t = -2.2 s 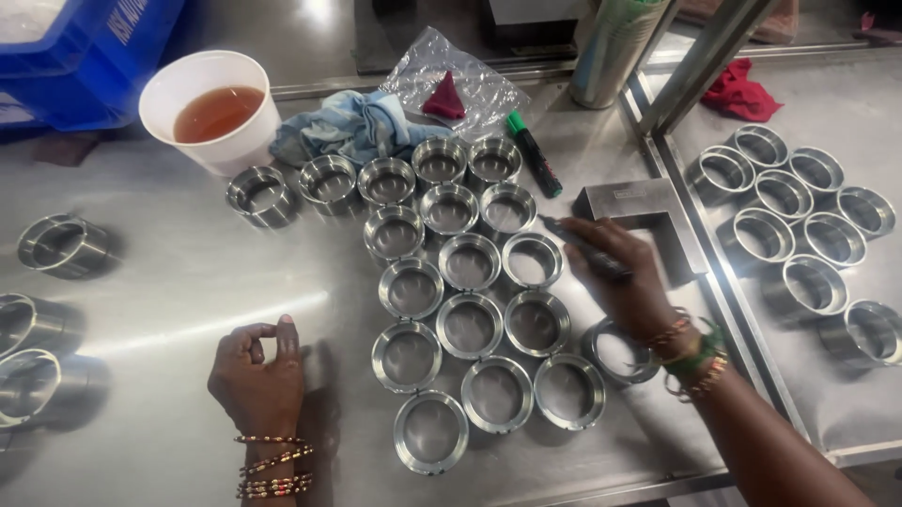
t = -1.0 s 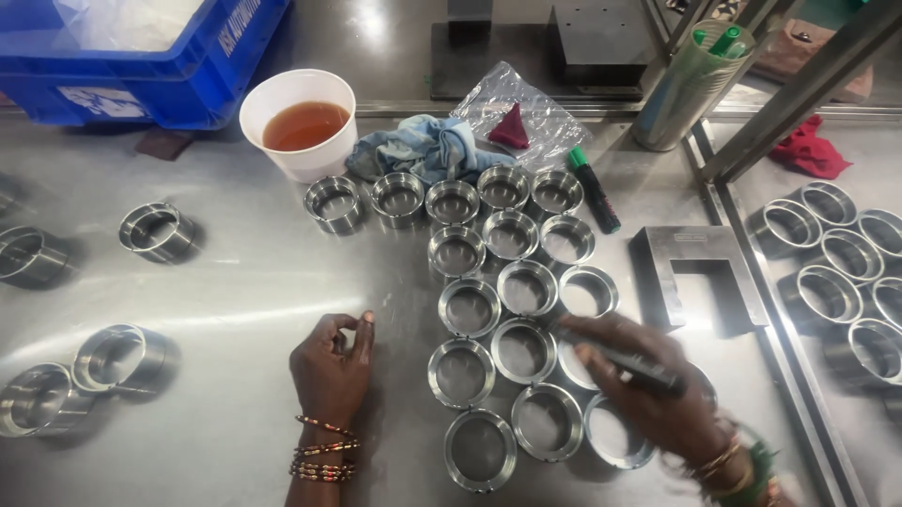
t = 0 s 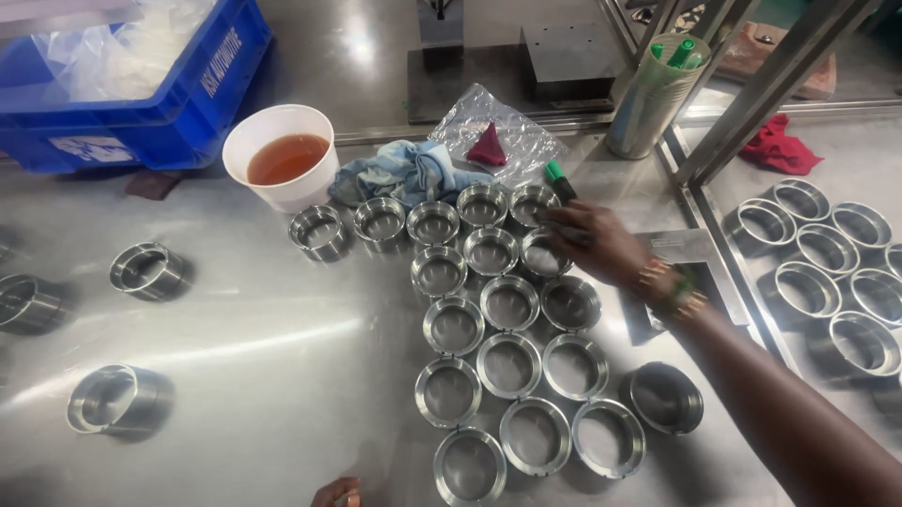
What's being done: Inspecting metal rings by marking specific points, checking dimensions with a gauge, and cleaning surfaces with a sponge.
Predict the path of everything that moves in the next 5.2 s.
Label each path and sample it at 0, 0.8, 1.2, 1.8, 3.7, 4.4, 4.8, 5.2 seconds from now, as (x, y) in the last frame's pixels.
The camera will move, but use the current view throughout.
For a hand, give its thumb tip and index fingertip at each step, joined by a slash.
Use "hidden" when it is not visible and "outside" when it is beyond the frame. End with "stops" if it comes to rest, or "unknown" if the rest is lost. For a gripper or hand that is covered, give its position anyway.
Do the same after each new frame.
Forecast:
black marker: (567, 231) (540, 498) (661, 503) (690, 505) (556, 476) hidden hidden hidden
steel ring: (806, 290) (806, 290) (806, 290) (806, 290) (815, 276) (712, 303) (739, 283) (693, 361)
steel ring: (864, 344) (864, 344) (864, 344) (864, 344) (864, 344) (864, 344) (864, 344) (829, 332)
steel ring: (665, 397) (665, 397) (665, 397) (612, 388) hidden hidden hidden hidden
steel ring: (607, 437) (607, 437) (607, 437) (569, 435) hidden hidden hidden hidden
left hand: (346, 490)/(342, 483) outside/(493, 441) outside/(627, 487) outside/(674, 462) (513, 478)/(520, 461) (579, 406)/(570, 368) (733, 339)/(716, 304) (689, 405)/(673, 389)
right hand: (552, 234)/(543, 209) outside/(488, 501) (662, 364)/(658, 327) (611, 337)/(604, 292) (788, 315)/(787, 289) (682, 338)/(676, 339) (774, 336)/(760, 310) (811, 360)/(806, 353)

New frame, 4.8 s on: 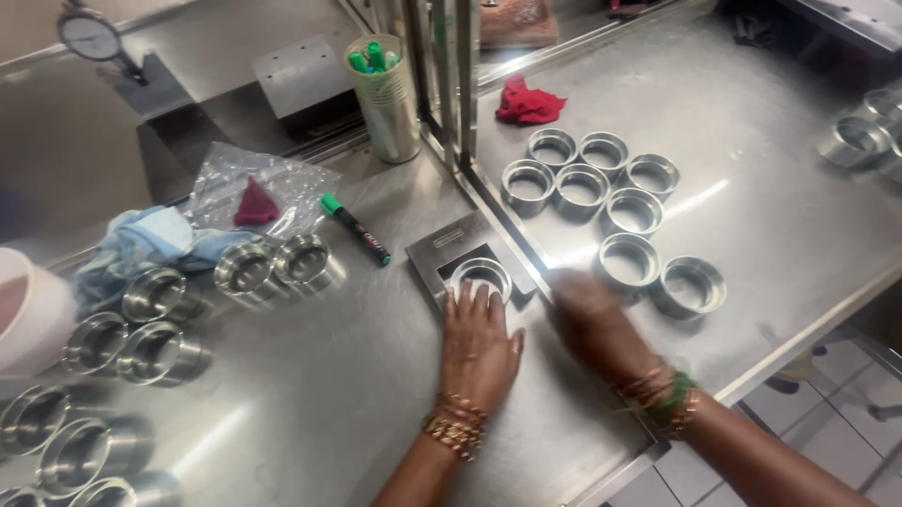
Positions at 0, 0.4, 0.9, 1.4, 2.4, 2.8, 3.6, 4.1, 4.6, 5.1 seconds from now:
steel ring: (479, 282) (479, 365) (274, 358) stops
steel ring: (627, 262) (595, 279) (478, 281) (490, 309) (324, 360) stops
steel ring: (633, 213) (633, 213) (633, 213) (622, 216) (488, 284) (405, 387) (364, 400) (338, 422) (309, 390) (322, 373)
steel ring: (581, 187) (581, 187) (581, 187) (581, 187) (582, 186) (527, 312) (496, 307) (415, 380) (382, 347) (382, 337)
steel ring: (527, 183) (527, 183) (527, 183) (527, 183) (527, 183) (527, 183) (518, 179) (528, 332) (479, 292) (478, 294)
left hand: (522, 320)/(499, 291) (514, 393)/(500, 381) (434, 337)/(404, 308) (538, 316)/(510, 326) (528, 319)/(505, 292) (436, 424)/(423, 405) (524, 344)/(513, 337) (434, 419)/(404, 392) (412, 378)/(368, 350) (523, 341)/(501, 298)
right hand: (556, 301)/(539, 280) (587, 313)/(585, 306) (483, 314)/(482, 312) (606, 235)/(614, 240) (557, 217)/(569, 185) (540, 348)/(537, 340) (519, 201)/(519, 184) (536, 374)/(536, 365) (475, 325)/(489, 336) (611, 193)/(632, 182)

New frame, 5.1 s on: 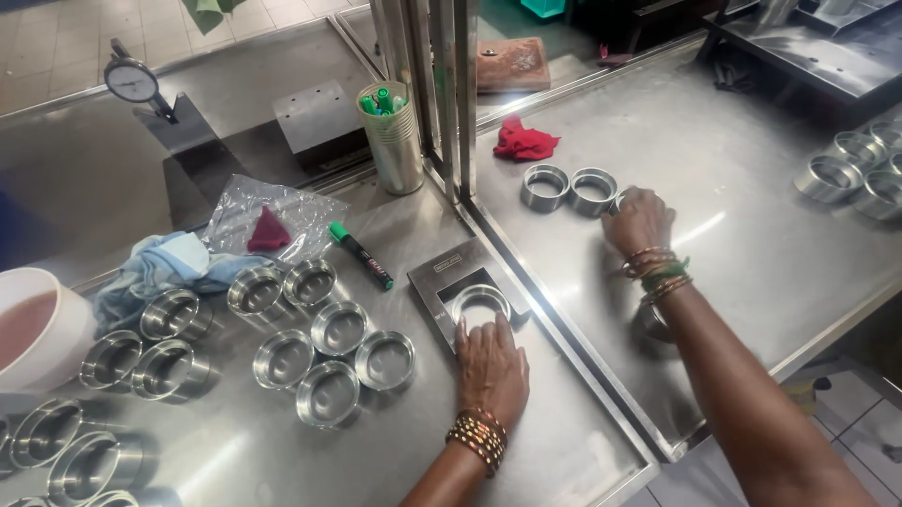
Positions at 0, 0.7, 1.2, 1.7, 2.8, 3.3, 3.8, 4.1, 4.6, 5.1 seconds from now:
steel ring: (481, 308) (270, 440) (239, 397) (234, 386) stops
steel ring: (634, 203) (519, 335) (476, 297) (490, 282) (245, 474) (251, 443) stops
steel ring: (593, 189) (593, 189) (593, 189) (603, 166) (494, 340) (479, 294) (497, 318) (411, 445) (297, 477) (297, 492)
steel ring: (545, 184) (545, 184) (545, 184) (545, 184) (545, 184) (545, 184) (561, 207) (550, 299) (483, 300) (479, 290)
left hand: (524, 351)/(502, 311) (302, 482)/(297, 450) (291, 412)/(272, 387) (554, 310)/(506, 275) (287, 487)/(272, 476) (372, 398)/(341, 377) (529, 342)/(520, 336) (420, 475)/(428, 475) (333, 502)/(317, 482) (523, 335)/(479, 297)
right hand: (604, 214)/(624, 204) (530, 373)/(527, 375) (480, 325)/(484, 329) (573, 182)/(586, 170) (501, 380)/(496, 374) (485, 304)/(477, 288) (548, 225)/(556, 220) (578, 337)/(565, 315) (480, 332)/(485, 333) (611, 299)/(621, 274)

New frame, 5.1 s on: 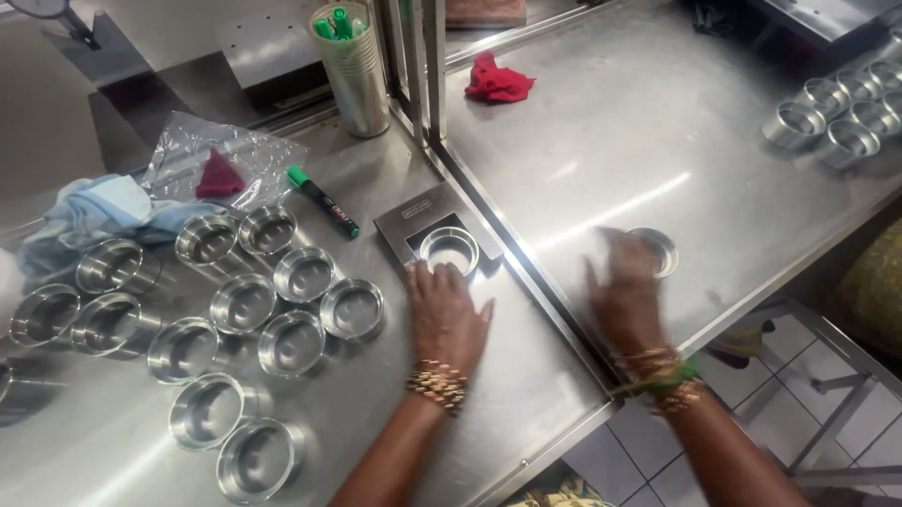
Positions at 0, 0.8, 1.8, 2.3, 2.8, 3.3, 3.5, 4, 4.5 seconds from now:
green marker: (323, 201) (323, 201) (323, 201) (327, 205) (343, 287) (362, 399) (343, 437) (450, 249) (260, 393)
green marker cap: (297, 176) (297, 176) (297, 176) (305, 180) (309, 300) (295, 431) (287, 503) outside (206, 370)
steel ring: (258, 459) (258, 459) (260, 454) (248, 470) (233, 490) stops
steel ring: (448, 252) (357, 402) (323, 413) (376, 367) (278, 451) (301, 435) stops
steel ring: (650, 253) (477, 304) (409, 354) (384, 364) stops
left hand: (494, 299)/(449, 260) (381, 440)/(375, 432) (343, 455)/(305, 414) (357, 368)/(349, 369) (255, 481)/(189, 421) (267, 492)/(263, 472) outside outside (156, 376)/(165, 367)
right hand: (586, 262)/(597, 237) (481, 341)/(477, 333) (410, 391)/(411, 386) (323, 228)/(338, 226) (341, 310)/(346, 304) (288, 426)/(304, 449) (253, 471)/(268, 491) (357, 351)/(342, 329) (189, 447)/(165, 406)

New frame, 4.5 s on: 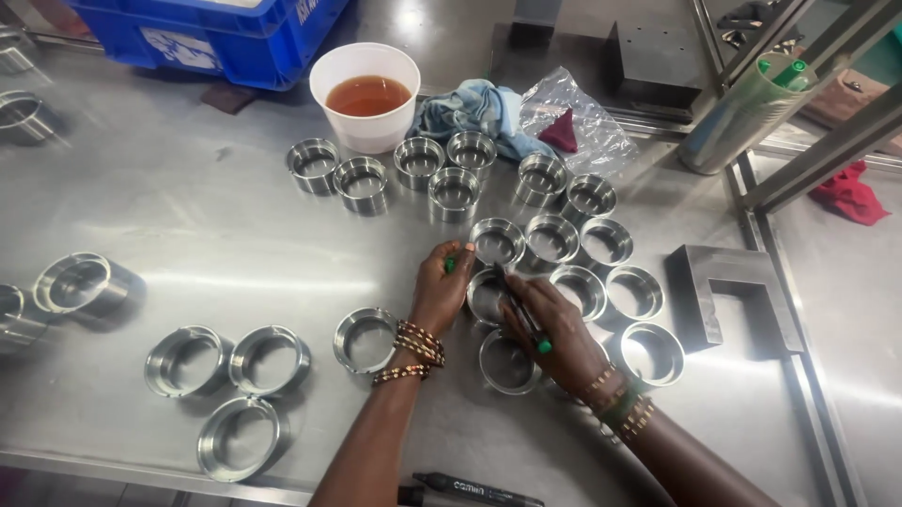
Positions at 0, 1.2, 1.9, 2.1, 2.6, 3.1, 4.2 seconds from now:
green marker: (521, 310) (618, 322) (672, 298) (703, 336) (610, 445) (560, 472) (716, 506)
green marker cap: (450, 263) (450, 272) (455, 269) (453, 268) (450, 272) (444, 279) (460, 279)
right hand: (503, 316)/(507, 276) (593, 323)/(595, 286) (648, 300)/(650, 268) (670, 334)/(671, 307) (570, 433)/(570, 399) (533, 463)/(528, 426) (669, 488)/(667, 452)

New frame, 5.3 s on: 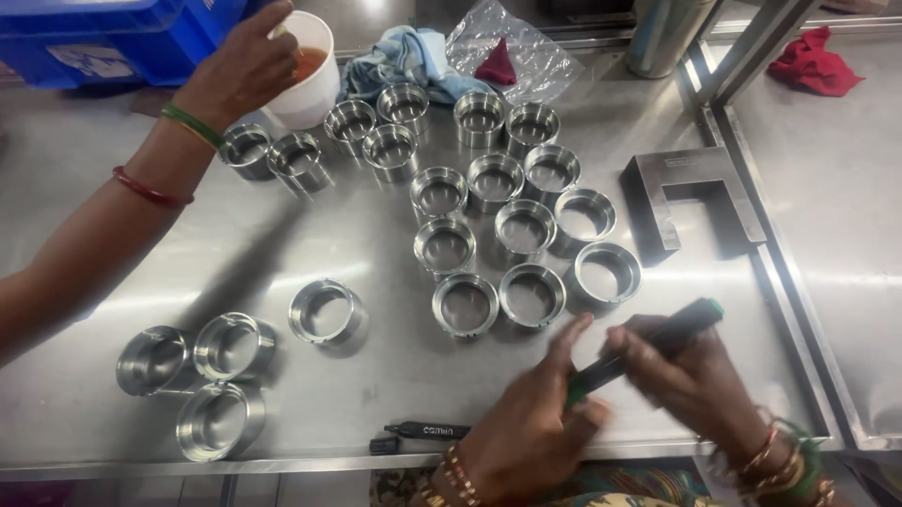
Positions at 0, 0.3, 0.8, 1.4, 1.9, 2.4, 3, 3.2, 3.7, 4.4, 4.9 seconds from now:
black marker: (437, 431) (445, 420) (499, 378) (517, 312) (643, 285) (598, 277) (600, 304) (648, 249) (619, 196) (610, 134) (600, 139)
green marker: (643, 348) (734, 360) (707, 341) stops
green marker cap: (574, 390) (760, 419) (739, 402) stops
black marker cap: (383, 446) (382, 443) (380, 437) (377, 430) (369, 409) (363, 394) (365, 388) (360, 389) hidden hidden hidden
left hand: (596, 392)/(581, 330) (428, 449)/(425, 386) (464, 402)/(461, 376) (406, 437)/(394, 391) (394, 408)/(382, 393) (372, 391)/(359, 379) (376, 385)/(366, 375) (371, 385)/(360, 377) (375, 376)/(363, 372) (372, 369)/(359, 370) (372, 365)/(357, 365)
right hand: (628, 338)/(623, 361) (705, 347)/(753, 371) (510, 390)/(503, 362) (508, 325)/(494, 285) (614, 291)/(607, 253) (579, 291)/(576, 251) (577, 312)/(571, 279) (622, 256)/(620, 223) (602, 208)/(599, 177) (593, 139)/(596, 115) (584, 140)/(584, 116)

